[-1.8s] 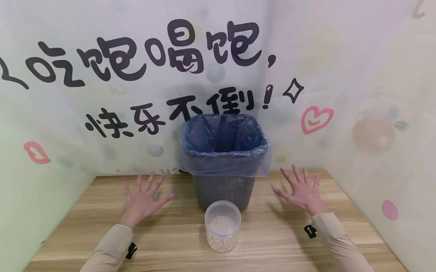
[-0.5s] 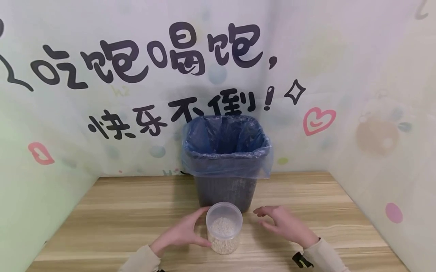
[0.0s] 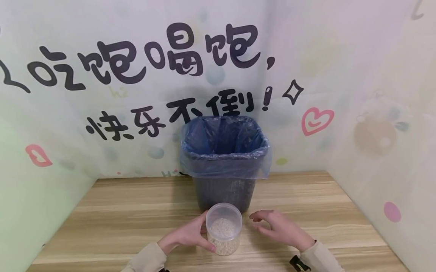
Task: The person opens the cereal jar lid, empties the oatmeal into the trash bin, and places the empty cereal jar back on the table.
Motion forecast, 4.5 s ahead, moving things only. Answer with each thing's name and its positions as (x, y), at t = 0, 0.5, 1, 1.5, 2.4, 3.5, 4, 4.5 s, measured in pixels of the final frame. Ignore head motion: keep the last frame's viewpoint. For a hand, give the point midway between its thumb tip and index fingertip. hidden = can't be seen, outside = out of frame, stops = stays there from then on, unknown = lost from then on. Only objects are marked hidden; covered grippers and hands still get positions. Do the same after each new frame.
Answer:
clear plastic oatmeal jar: (224, 233) (226, 235) (225, 237) (224, 238) (221, 243) (217, 244) (218, 248) (216, 242)
round translucent jar lid: (224, 221) (226, 222) (226, 225) (226, 226) (226, 231) (223, 230) (224, 237) (222, 231)
left hand: (218, 228) (222, 228) (222, 230) (221, 231) (221, 236) (221, 236) (223, 241) (221, 231)
right hand: (252, 222) (250, 221) (246, 218) (237, 219) (217, 238) (218, 239) (220, 247) (210, 240)

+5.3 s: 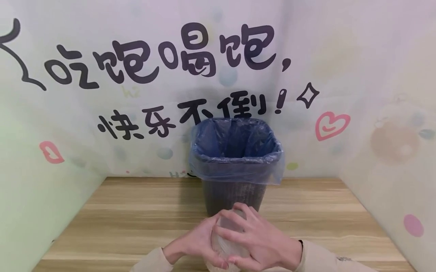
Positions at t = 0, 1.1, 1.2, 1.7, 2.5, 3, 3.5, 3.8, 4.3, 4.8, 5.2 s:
clear plastic oatmeal jar: (226, 246) (228, 246) (228, 246) (228, 246) (226, 250) (227, 249) (225, 252) (225, 252) (224, 256) (222, 256) (218, 256)
round translucent jar lid: (234, 233) (239, 234) (240, 234) (240, 237) (238, 240) (239, 241) (237, 243) (236, 246) (238, 252) (236, 252) (233, 252)
left hand: (233, 239) (233, 239) (233, 238) (233, 238) (231, 242) (231, 241) (230, 242) (229, 244) (227, 245) (226, 250) (222, 256)
right hand: (219, 243) (234, 222) (233, 225) (229, 239) (234, 246) (230, 240) (226, 244) (226, 250) (227, 261) (225, 266) (225, 268)

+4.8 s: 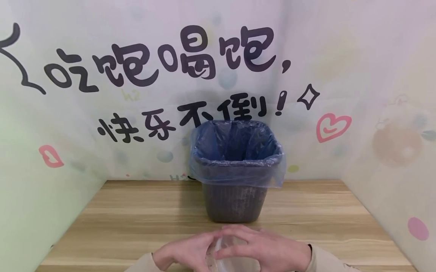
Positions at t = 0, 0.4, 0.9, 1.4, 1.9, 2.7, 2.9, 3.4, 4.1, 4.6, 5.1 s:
clear plastic oatmeal jar: (223, 260) (219, 260) (218, 261) (224, 252) (223, 248) (199, 234) (195, 232) (190, 230) (186, 228) (180, 227) (177, 224)
round translucent jar lid: (237, 257) (235, 256) (234, 256) (239, 243) (236, 239) (278, 246) (283, 248) (284, 241) stops
left hand: (227, 254) (223, 260) (219, 262) (228, 244) (227, 242) (200, 232) (195, 230) (189, 226) (185, 224) (180, 222) (177, 219)
right hand: (226, 270) outside outside (230, 242) (226, 248) (271, 249) (277, 249) (277, 244) (282, 200) (289, 161) (281, 141)

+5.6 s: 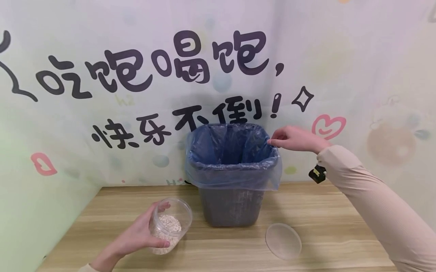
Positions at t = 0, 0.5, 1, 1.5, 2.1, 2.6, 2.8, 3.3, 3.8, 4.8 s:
clear plastic oatmeal jar: (170, 226) (165, 219) (154, 210) (149, 197) (157, 166) (168, 140) (175, 131) (192, 124) (195, 123) (197, 124)
left hand: (170, 222) (165, 216) (154, 206) (150, 195) (159, 163) (168, 138) (175, 130) (192, 121) (196, 123) (199, 125)

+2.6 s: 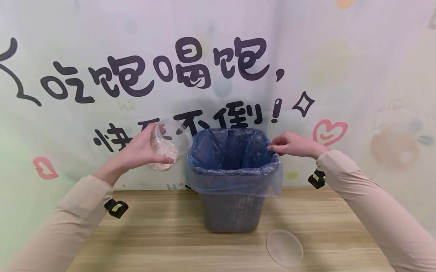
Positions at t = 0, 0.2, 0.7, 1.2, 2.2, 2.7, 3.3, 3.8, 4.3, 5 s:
clear plastic oatmeal jar: (169, 144) (176, 135) (192, 128) (196, 127) (198, 129) stops
left hand: (169, 142) (176, 134) (193, 126) (196, 128) (200, 129) (202, 130) (202, 129) stops

